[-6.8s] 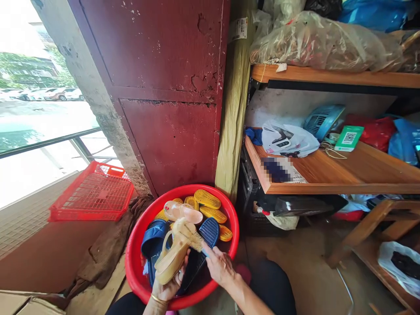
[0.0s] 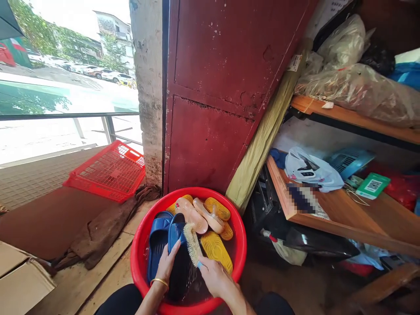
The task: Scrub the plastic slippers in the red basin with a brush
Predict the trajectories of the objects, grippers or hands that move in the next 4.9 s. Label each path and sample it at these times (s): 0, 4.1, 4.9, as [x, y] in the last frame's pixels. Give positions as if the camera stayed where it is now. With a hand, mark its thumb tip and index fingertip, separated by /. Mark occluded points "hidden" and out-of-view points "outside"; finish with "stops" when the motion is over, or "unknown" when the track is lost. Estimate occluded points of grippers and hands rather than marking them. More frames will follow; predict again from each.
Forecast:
dark blue slide slipper: [178, 254] [189, 220] [216, 200]
left hand: [177, 243]/[174, 241] [183, 220]/[186, 216] unknown

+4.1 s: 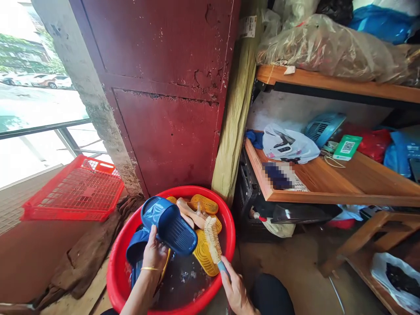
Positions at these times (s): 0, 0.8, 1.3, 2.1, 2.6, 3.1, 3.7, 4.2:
scrub brush with blue handle: [214, 245] [216, 241] [217, 241] [184, 248] [180, 244] [176, 240] [184, 231] [187, 280]
dark blue slide slipper: [169, 225] [199, 197] stops
yellow slipper with cartoon strap: [205, 254] [204, 254] [203, 254] [171, 270] [164, 254] [164, 266] [166, 256] [162, 249]
right hand: [224, 273]/[220, 260] [225, 268]/[220, 257] [226, 267]/[221, 255] [198, 273]/[193, 259] unknown

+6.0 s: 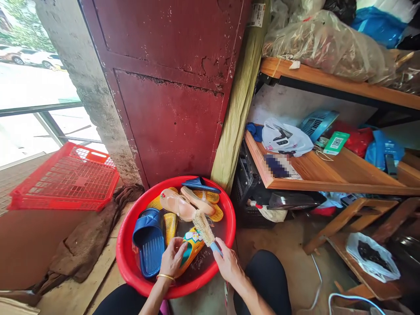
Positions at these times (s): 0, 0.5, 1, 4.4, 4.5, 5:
scrub brush with blue handle: [205, 232] [219, 229] [224, 235] hidden hidden [170, 236]
yellow slipper with cartoon strap: [189, 249] hidden hidden [174, 227] [170, 231] [174, 232]
right hand: [217, 251]/[215, 239] [221, 248]/[222, 238] [229, 248]/[221, 241] unknown

